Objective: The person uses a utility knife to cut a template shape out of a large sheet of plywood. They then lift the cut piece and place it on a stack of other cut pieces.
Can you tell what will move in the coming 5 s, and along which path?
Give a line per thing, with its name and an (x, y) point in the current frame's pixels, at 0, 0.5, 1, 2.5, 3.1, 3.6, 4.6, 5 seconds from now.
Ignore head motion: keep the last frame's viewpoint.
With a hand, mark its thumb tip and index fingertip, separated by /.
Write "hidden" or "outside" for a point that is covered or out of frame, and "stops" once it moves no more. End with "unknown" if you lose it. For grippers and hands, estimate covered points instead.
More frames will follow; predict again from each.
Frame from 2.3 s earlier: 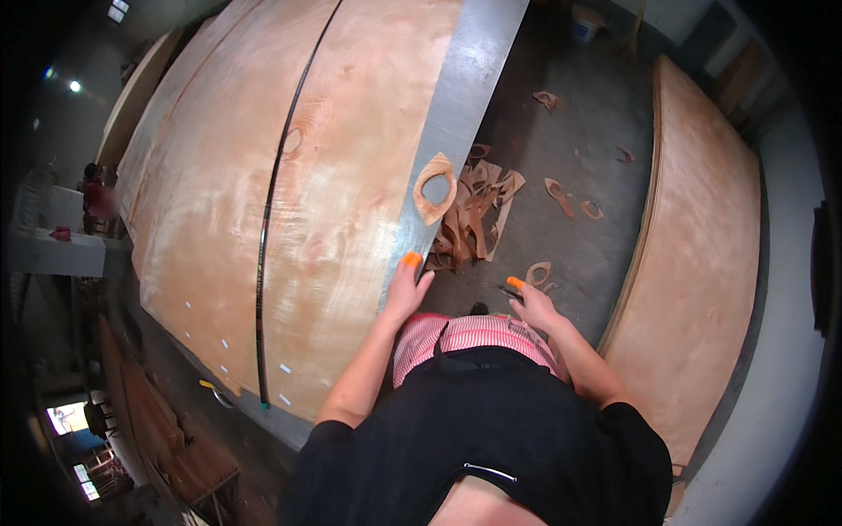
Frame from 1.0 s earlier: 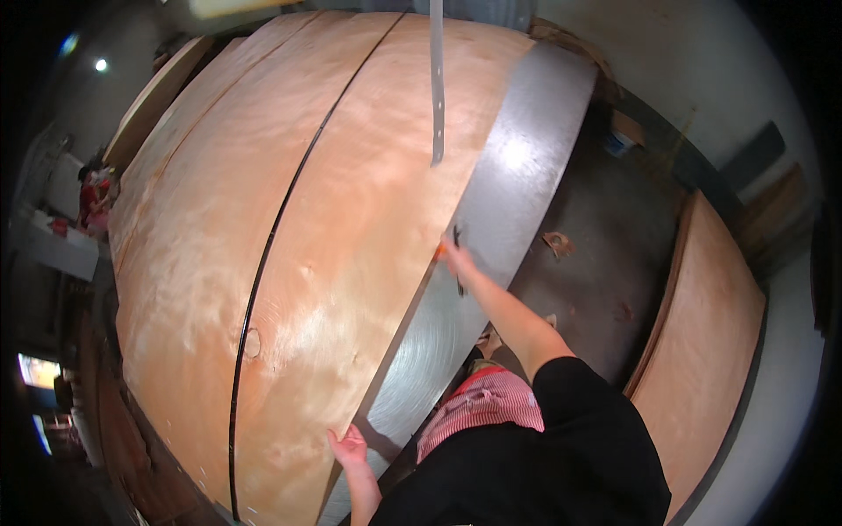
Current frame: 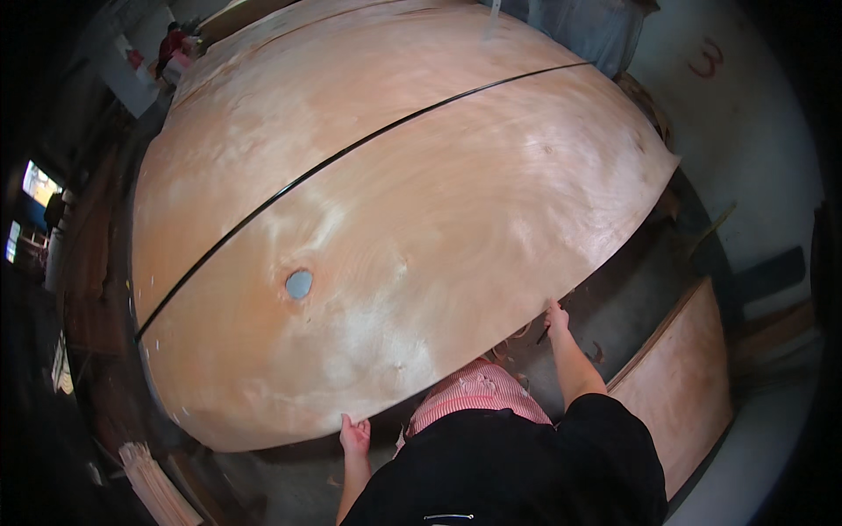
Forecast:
black utility knife: (545, 331) (464, 301) (282, 300) (221, 392) (206, 408) (197, 420) (138, 468) (137, 471)
large veneer sheet with knot hole: (414, 250) (72, 336) stops
long rectangular veneer sheet: hidden (150, 492) (150, 492) (143, 514) outside (153, 517) (163, 509) (169, 506)
left hand: (343, 414)/(352, 408) (360, 422)/(369, 420) (293, 439)/(300, 435) (179, 503)/(177, 504) outside (171, 498)/(168, 499) (158, 494)/(153, 499) (153, 491)/(147, 497)
right hand: (553, 297)/(549, 303) (451, 305)/(446, 307) (272, 303)/(267, 307) (223, 399)/(225, 397) (274, 419)/(274, 420) (204, 429)/(206, 429) (138, 467)/(136, 474) (138, 472)/(136, 471)

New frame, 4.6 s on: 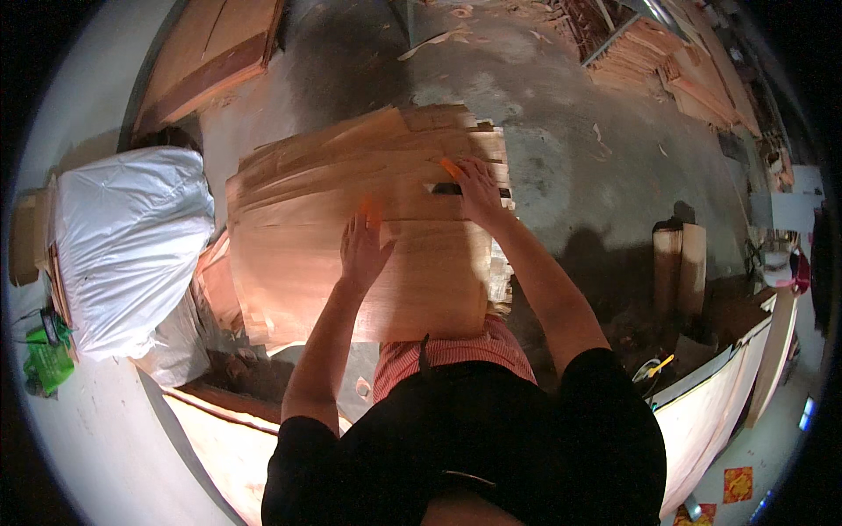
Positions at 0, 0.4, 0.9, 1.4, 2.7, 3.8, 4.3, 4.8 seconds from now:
black utility knife: (463, 189) (463, 200) (483, 177) (488, 155) (563, 449) outside outside outside
small square veneer piece: (408, 178) (408, 178) (410, 173) (407, 178) (546, 395) outside outside outside
left hand: (391, 239)/(378, 206) (399, 216)/(383, 173) (394, 244)/(384, 219) (387, 250)/(382, 234) (350, 204)/(350, 169) (497, 520)/(516, 519) outside outside
right hand: (464, 187)/(450, 162) (460, 205)/(460, 185) (465, 188)/(473, 190) (466, 165)/(478, 169) (558, 436)/(560, 433) outside outside outside

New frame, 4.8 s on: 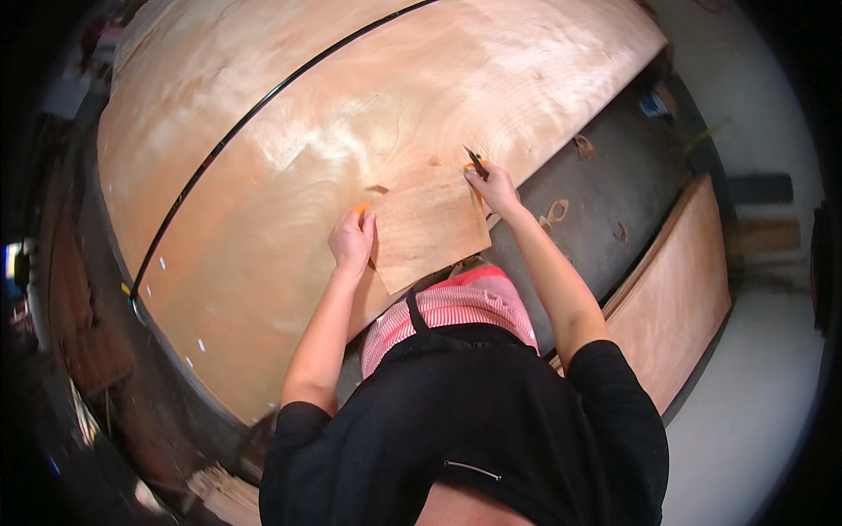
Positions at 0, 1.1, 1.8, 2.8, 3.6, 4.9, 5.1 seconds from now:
black utility knife: (476, 164) (398, 213) (463, 150) (466, 181) (462, 145) (561, 66) (679, 29)
small square veneer piece: (426, 226) (422, 191) (423, 201) (423, 201) (437, 181) (437, 86) (437, 86)
left hand: (372, 219)/(363, 211) (377, 221)/(359, 205) (397, 208)/(365, 203) (409, 202)/(392, 184) (405, 208)/(383, 189) (457, 220)/(432, 191) (455, 222)/(429, 193)
right hand: (468, 177)/(471, 172) (427, 223)/(420, 218) (476, 128)/(469, 135) (492, 190)/(486, 185) (464, 170)/(463, 159) (553, 71)/(547, 70) (666, 21)/(666, 15)

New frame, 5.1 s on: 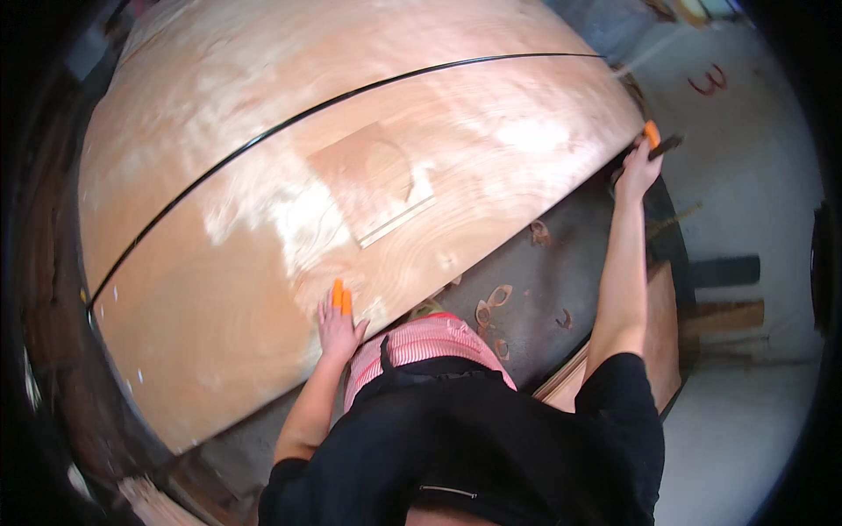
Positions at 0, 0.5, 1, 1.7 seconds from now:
black utility knife: (658, 150) (709, 55) (688, 138) (416, 279)
white tape strip: hidden (651, 49) (656, 115) (422, 308)
right hand: (645, 139)/(648, 130) (689, 39)/(684, 38) (677, 116)/(672, 119) (416, 295)/(411, 287)

